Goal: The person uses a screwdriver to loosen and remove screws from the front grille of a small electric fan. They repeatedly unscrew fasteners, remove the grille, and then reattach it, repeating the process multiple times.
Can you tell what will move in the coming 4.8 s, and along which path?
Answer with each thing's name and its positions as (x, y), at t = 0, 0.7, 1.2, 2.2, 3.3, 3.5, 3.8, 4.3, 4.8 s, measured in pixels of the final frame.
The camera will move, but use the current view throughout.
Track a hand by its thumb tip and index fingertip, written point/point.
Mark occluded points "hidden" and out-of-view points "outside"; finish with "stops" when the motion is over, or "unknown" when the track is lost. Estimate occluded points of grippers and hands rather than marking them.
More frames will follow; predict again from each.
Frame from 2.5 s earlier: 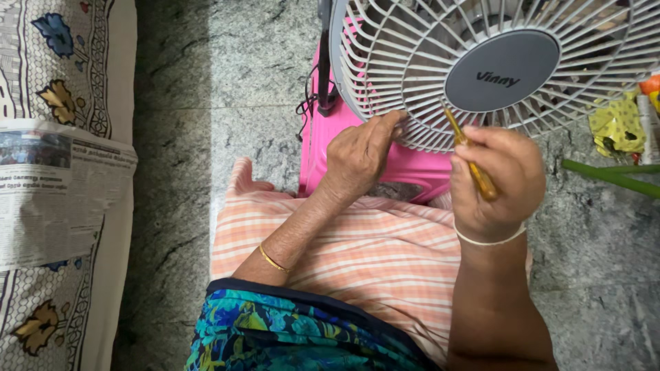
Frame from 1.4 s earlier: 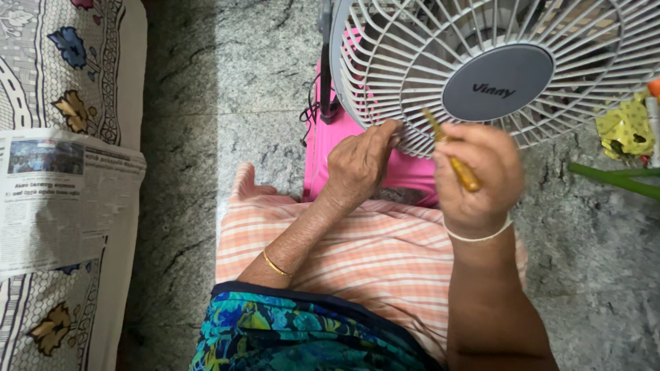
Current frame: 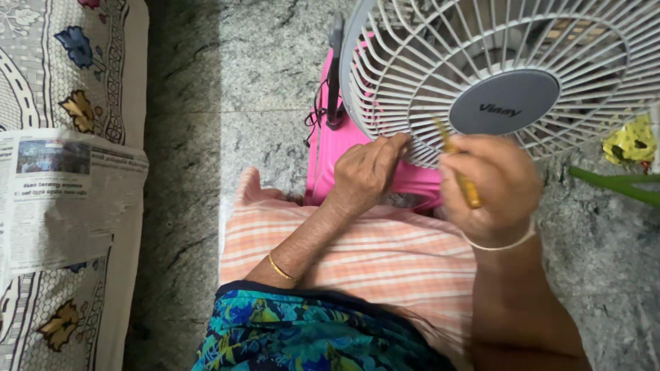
yellow-handled screwdriver: (457, 167) (469, 167) (446, 170) (462, 165) (452, 134) (472, 138) (460, 138) (511, 82) (474, 128)
left hand: (403, 150)/(404, 134) (406, 150)/(405, 135) (405, 152)/(404, 135) (405, 150)/(404, 135) (404, 146)/(407, 124) (407, 146)/(405, 124) (402, 146)/(405, 123) (402, 146)/(407, 126) (397, 147)/(412, 117)
right hand: (439, 159)/(449, 156) (451, 153)/(457, 148) (428, 162)/(437, 158) (445, 151)/(455, 152) (438, 120)/(442, 125) (461, 110)/(454, 116) (449, 135)/(450, 134) (490, 83)/(495, 76) (455, 126)/(461, 117)

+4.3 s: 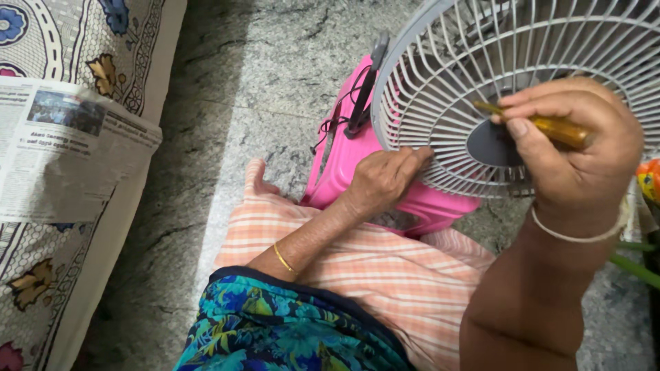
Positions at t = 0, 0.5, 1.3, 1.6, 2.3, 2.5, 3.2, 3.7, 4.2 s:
yellow-handled screwdriver: (536, 124) (496, 158) (535, 149) (551, 142) (569, 138) (574, 139) (617, 138) (654, 131) (619, 166)
left hand: (418, 167)/(427, 149) (413, 167)/(435, 142) (414, 166)/(432, 144) (412, 167)/(432, 144) (411, 166)/(431, 143) (411, 166)/(431, 144) (407, 163)/(427, 144) (424, 170)/(436, 152) (493, 127)/(522, 90)
right hand: (517, 121)/(522, 116) (478, 153)/(487, 146) (513, 133)/(517, 137) (532, 133)/(540, 127) (546, 126)/(555, 122) (551, 125)/(562, 121) (605, 118)/(609, 120) outside (642, 160)/(618, 151)

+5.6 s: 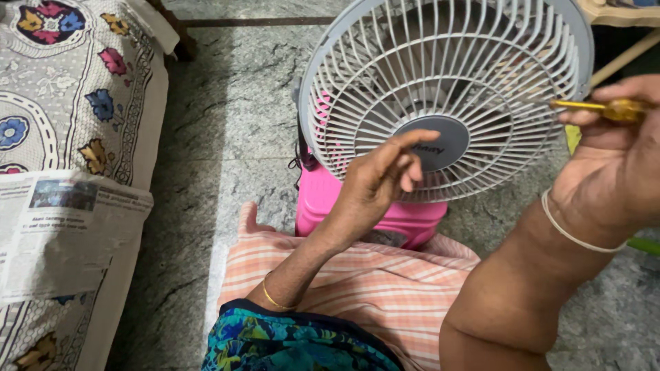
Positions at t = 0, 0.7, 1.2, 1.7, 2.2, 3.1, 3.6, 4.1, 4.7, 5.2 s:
yellow-handled screwdriver: (624, 110) (473, 165) (472, 164) (579, 118) (534, 138) (539, 138) (616, 117) (588, 128) (598, 128) (581, 114)
left hand: (412, 156)/(433, 134) (401, 153)/(429, 132) (419, 163)/(439, 139) (383, 150)/(396, 114) (375, 171)/(404, 121) (373, 165)/(388, 138) (370, 165)/(388, 130) (367, 165)/(386, 132) stops
right hand: (632, 114)/(623, 112) (461, 180)/(461, 166) (456, 182)/(465, 166) (559, 110)/(577, 109) (502, 130)/(519, 123) (515, 135)/(530, 129) (606, 109)/(616, 112) (565, 109)/(585, 110) (566, 109)/(585, 108) (559, 104)/(581, 103)

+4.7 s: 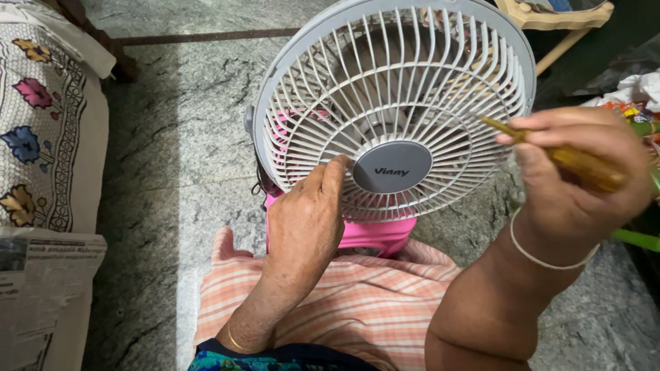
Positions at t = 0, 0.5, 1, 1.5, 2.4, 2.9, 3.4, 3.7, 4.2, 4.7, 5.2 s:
yellow-handled screwdriver: (554, 153) (536, 135) (525, 147) (529, 142) (467, 145) (446, 168) (546, 123) (587, 105) (560, 98) (565, 114) (562, 115)
grey electric table fan: (393, 113) (393, 113) (393, 113) (393, 113) (393, 113) (393, 113) (393, 113) (393, 113) (397, 126) (403, 124) (403, 128)
left hand: (327, 198)/(340, 160) (325, 197)/(337, 158) (327, 200)/(338, 160) (325, 205)/(340, 160) (332, 200)/(346, 163) (333, 193)/(349, 135) (338, 201)/(366, 156) (391, 217)/(417, 189) (456, 172)/(502, 139) (458, 65)/(514, 16) (472, 47)/outside
right hand: (521, 133)/(539, 131) (513, 125)/(534, 124) (497, 127)/(516, 125) (500, 126)/(522, 121) (438, 129)/(455, 127) (408, 150)/(421, 146) (629, 120)/(605, 122) (572, 105)/(571, 88) (549, 94)/(538, 81) (540, 99)/(542, 106) (535, 100)/(541, 107)

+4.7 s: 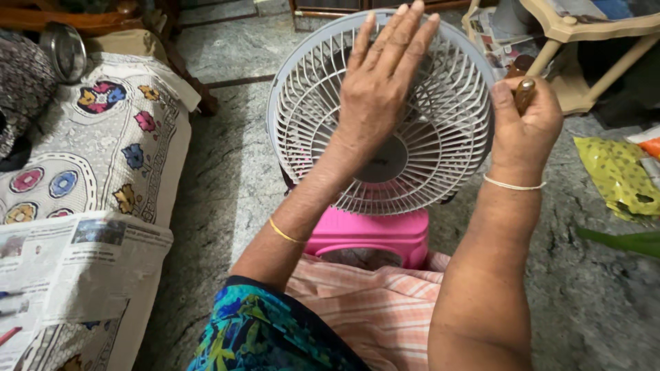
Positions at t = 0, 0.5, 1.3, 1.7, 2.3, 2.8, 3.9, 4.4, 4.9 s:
yellow-handled screwdriver: (523, 95) (519, 95) (517, 94) (519, 90) (521, 94) (521, 98) (509, 96) stops
small whitish cleaning wad: hidden hidden hidden hidden (273, 96) hidden (310, 149) (325, 125) (342, 95)
left hand: (405, 58)/(431, 15) (418, 44)/(450, 0) (388, 14)/(391, 13) (283, 60)/(286, 58) (278, 93)/(279, 88) (366, 59)/(375, 48) (319, 167)/(313, 155) (315, 160)/(316, 147) (334, 103)/(332, 82)
right hand: (496, 84)/(505, 91) (491, 84)/(501, 91) (490, 85)/(500, 93) (493, 81)/(501, 95) (495, 85)/(502, 96) (494, 86)/(502, 99) (479, 89)/(493, 100) (481, 88)/(489, 97) (482, 87)/(488, 98)

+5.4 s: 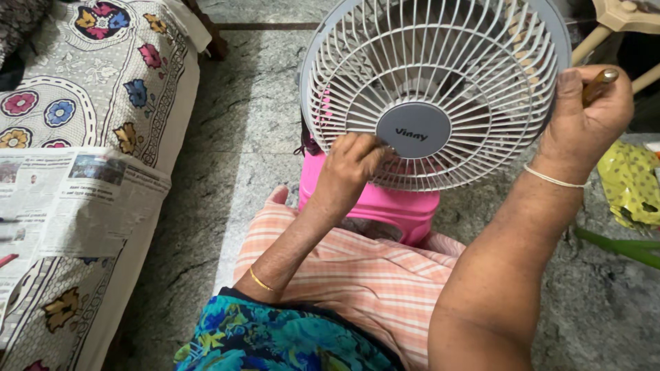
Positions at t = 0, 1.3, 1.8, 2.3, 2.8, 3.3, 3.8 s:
yellow-handled screwdriver: (598, 85) hidden (513, 97) (531, 99) (519, 107) hidden hidden
grey electric table fan: (431, 85) (431, 88) (417, 93) (413, 108) (422, 90) (444, 119) (423, 106)
small whitish cleaning wad: (390, 157) (337, 137) (311, 113) (284, 89) (295, 105) (304, 101) (286, 88)
left hand: (380, 160)/(388, 146) (334, 141)/(331, 130) (332, 145)/(333, 134) (285, 98)/(285, 86) (286, 101)/(295, 101) (294, 97)/(302, 96) (279, 87)/(289, 89)
right hand: (566, 71)/(573, 84) (562, 78)/(568, 71) (496, 80)/(517, 51) (512, 85)/(512, 68) (493, 78)/(511, 69) (542, 115)/(531, 103) (533, 125)/(537, 97)

